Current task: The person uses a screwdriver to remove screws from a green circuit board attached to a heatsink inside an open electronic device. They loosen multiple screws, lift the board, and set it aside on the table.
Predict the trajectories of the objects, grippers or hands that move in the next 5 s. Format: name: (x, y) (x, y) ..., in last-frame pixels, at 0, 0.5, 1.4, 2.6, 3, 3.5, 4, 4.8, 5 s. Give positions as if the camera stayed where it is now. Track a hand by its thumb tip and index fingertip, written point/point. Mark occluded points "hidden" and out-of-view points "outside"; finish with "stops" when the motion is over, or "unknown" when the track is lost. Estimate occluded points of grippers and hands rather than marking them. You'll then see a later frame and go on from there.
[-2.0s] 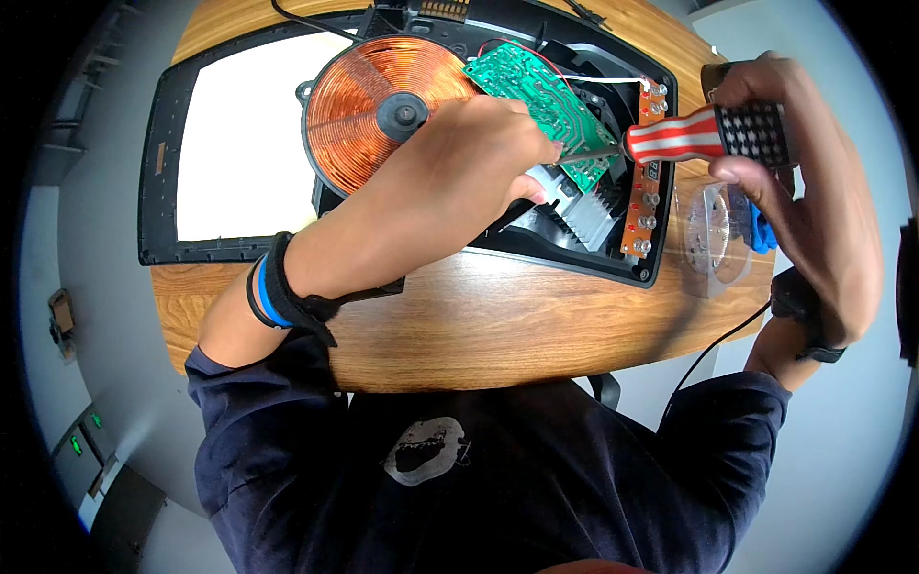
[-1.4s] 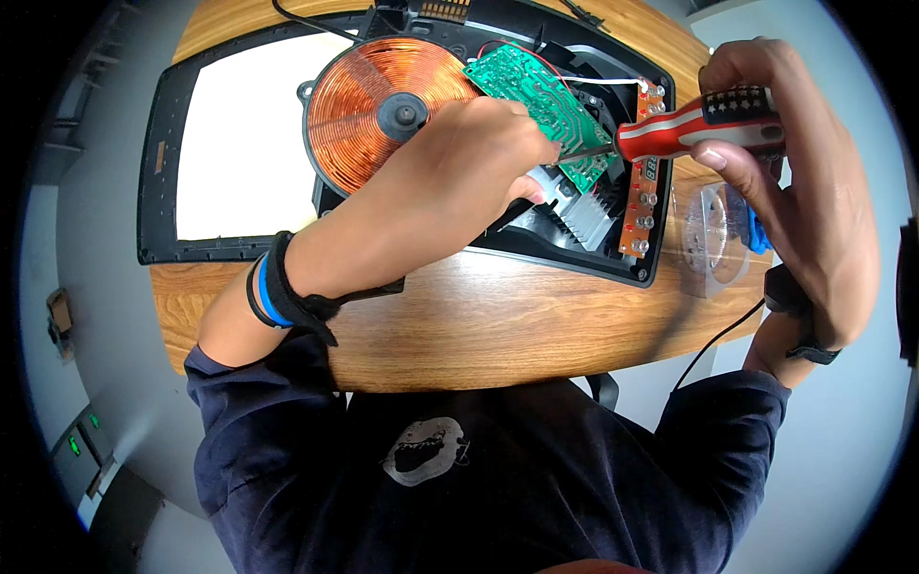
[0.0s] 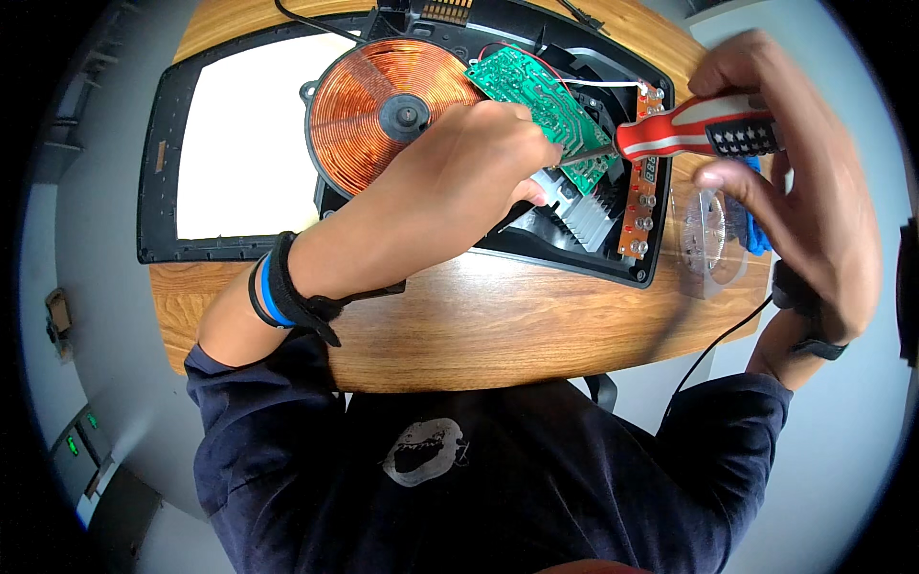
stars-and-stripes screwdriver: (666, 132) (664, 138) (659, 130) (690, 141) (707, 155) (738, 159) (733, 180) (702, 147) (699, 133)
left hand: (538, 196)/(554, 155) (539, 196)/(554, 154) (541, 197)/(554, 156) (543, 187)/(553, 147) (542, 182)/(555, 144) (529, 173)/(553, 138) (521, 200)/(556, 139) (498, 130)/(556, 102) (479, 115)/(543, 90)
right hand: (704, 152)/(711, 85) (710, 176)/(718, 98) (684, 163)/(712, 80) (758, 179)/(762, 76) (759, 192)/(772, 117) (776, 198)/(793, 154) (751, 213)/(776, 197) (740, 175)/(749, 138) (720, 166)/(745, 126)

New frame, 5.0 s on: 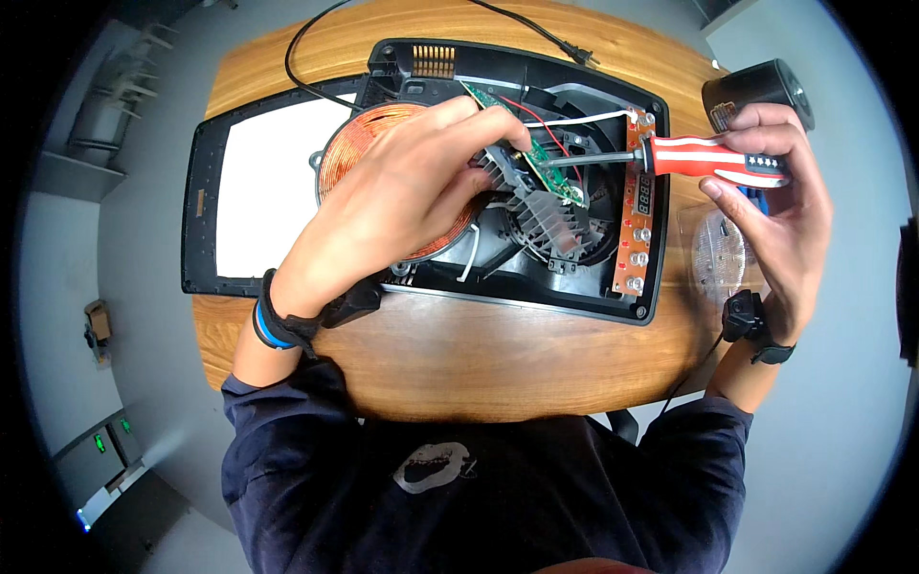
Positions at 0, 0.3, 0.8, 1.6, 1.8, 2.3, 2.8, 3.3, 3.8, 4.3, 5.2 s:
stars-and-stripes screwdriver: (678, 156) (658, 144) (646, 178) (644, 161) (641, 161) (644, 158) (644, 147) (654, 153) (653, 148) (654, 150) (654, 159)
green circuit board with heatsink: (536, 162) (523, 159) (525, 167) (533, 189) (532, 190) (531, 194) (533, 198) (536, 204) stops
left hand: (458, 171)/(511, 141) (451, 173)/(504, 143) (453, 188)/(512, 155) (465, 204)/(518, 171) (465, 206)/(517, 169) (459, 207)/(516, 171) (460, 215)/(514, 177) (468, 215)/(521, 183) stops
right hand: (705, 187)/(725, 139) (686, 181)/(709, 137) (679, 217)/(665, 160) (697, 167)/(682, 130) (693, 168)/(677, 130) (696, 178)/(699, 135) (707, 142)/(701, 87) (718, 139)/(718, 90) (722, 123)/(714, 85) (714, 111)/(703, 82) (708, 120)/(712, 126)

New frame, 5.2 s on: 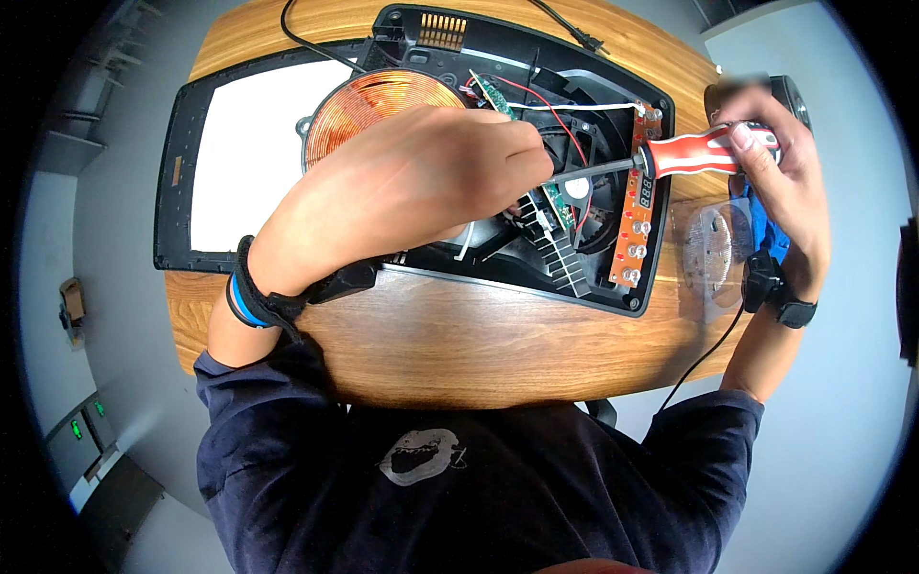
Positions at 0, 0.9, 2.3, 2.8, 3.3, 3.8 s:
stars-and-stripes screwdriver: (666, 156) (712, 176) (667, 224) stops
green circuit board with heatsink: (547, 189) (538, 189) (513, 181) (514, 178) (511, 181) (535, 182)
left hand: (473, 190)/(525, 166) (481, 234)/(512, 183) (457, 258)/(479, 209) (464, 251)/(474, 203) (458, 256)/(469, 205) (484, 243)/(480, 188)
right hand: (724, 126)/(723, 132) (719, 193)/(742, 184) (705, 262)/(713, 249) (694, 260)/(697, 248) (692, 262)/(699, 249) (728, 247)/(728, 231)

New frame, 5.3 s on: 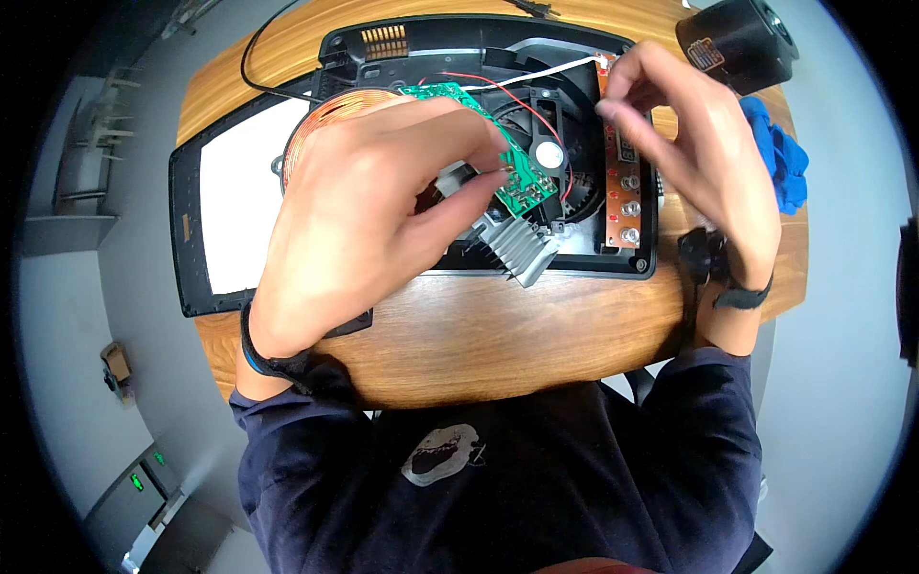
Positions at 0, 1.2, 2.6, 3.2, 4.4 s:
stars-and-stripes screwdriver: (661, 181) (671, 164) (617, 141) (617, 134) (609, 136)
small brass screw: (507, 169) (486, 153) (464, 135) stops
left hand: (472, 179)/(475, 162) (448, 165)/(462, 142) (437, 142)/(452, 116) (439, 146)/(451, 121) (441, 152)/(448, 127)
right hand: (617, 116)/(630, 101) (658, 141)/(666, 115) (645, 172)/(632, 111) (643, 168)/(633, 106) (636, 167)/(624, 109)

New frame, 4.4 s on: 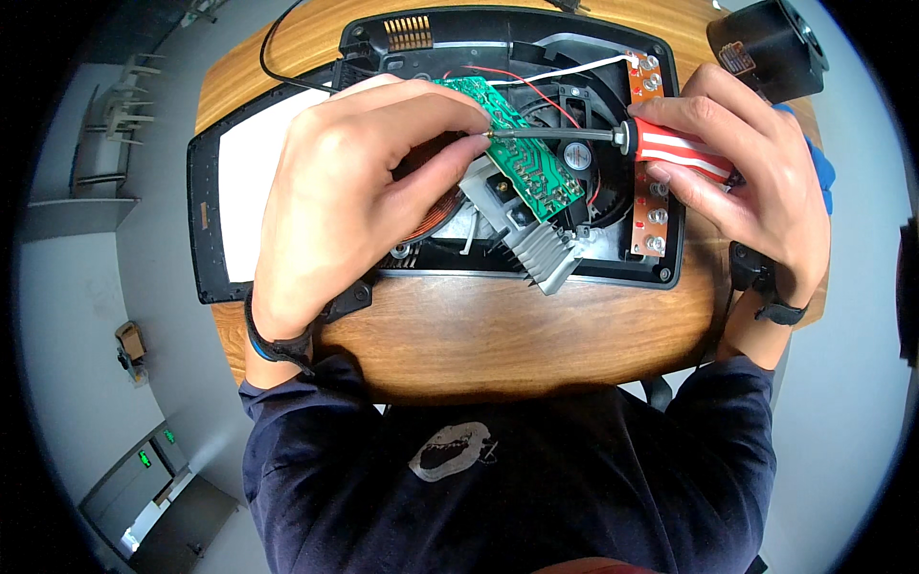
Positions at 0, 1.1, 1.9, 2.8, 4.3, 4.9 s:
stars-and-stripes screwdriver: (639, 139) (650, 125) (652, 114) (640, 188) (643, 180) (644, 180)
small brass screw: (503, 187) (504, 187) hidden (483, 183) hidden hidden
small brass screw: (488, 135) (501, 110) (514, 95) (497, 207) (511, 210) (513, 212)
left hand: (463, 149)/(471, 123) (454, 162)/(459, 113) (448, 227)/(478, 193) (432, 241)/(453, 214) (466, 228)/(489, 197) (464, 229)/(490, 200)
right hand: (666, 174)/(655, 112) (679, 159)/(669, 100) (677, 142)/(681, 89) (678, 228)/(666, 150) (696, 204)/(670, 146) (695, 203)/(662, 141)

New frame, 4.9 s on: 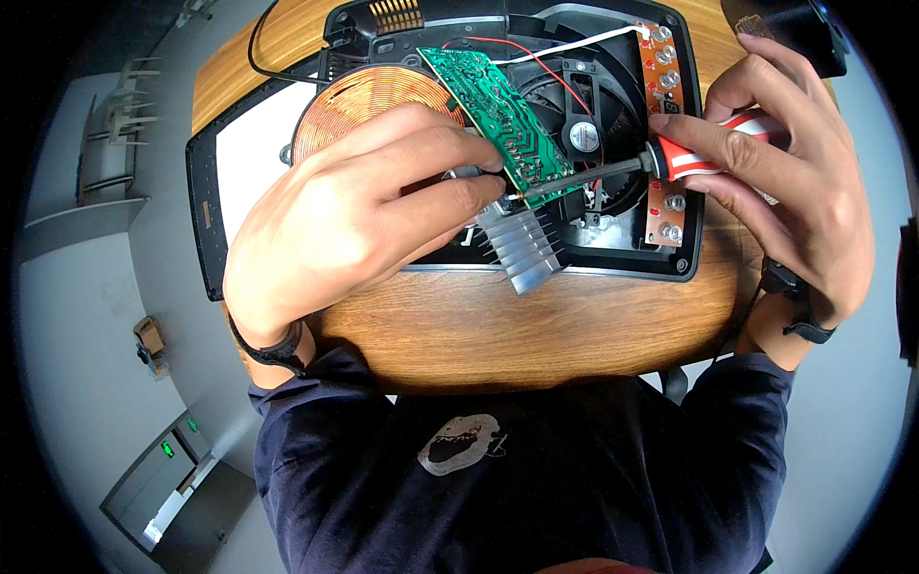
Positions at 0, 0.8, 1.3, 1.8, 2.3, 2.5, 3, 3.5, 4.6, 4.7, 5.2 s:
stars-and-stripes screwdriver: (661, 158) (662, 139) (680, 136) (686, 120) (676, 115) (676, 113) (679, 107) (677, 104) (677, 102) (680, 101) (678, 110)
green circuit board with heatsink: (504, 146) (507, 144) (500, 131) (499, 127) stops
small brass screw: (514, 197) (514, 194) (504, 172) (510, 169) (501, 171) (502, 170) (509, 172) (512, 173) hidden hidden hidden
left hand: (458, 217)/(485, 184) (448, 221)/(482, 180) (435, 215)/(470, 155) (439, 198)/(472, 151) (435, 199)/(466, 156) (440, 198)/(473, 152) (447, 185)/(502, 145) (445, 191)/(470, 157) (447, 193)/(456, 170) stops
right hand: (719, 185)/(680, 114) (702, 166)/(653, 96) (738, 194)/(776, 80) (803, 156)/(799, 81) (787, 136)/(803, 91) (795, 139)/(807, 90) (795, 119)/(797, 42) (808, 109)/(781, 24) (786, 67)/(755, 23) (796, 97)/(769, 21) (770, 116)/(781, 31)

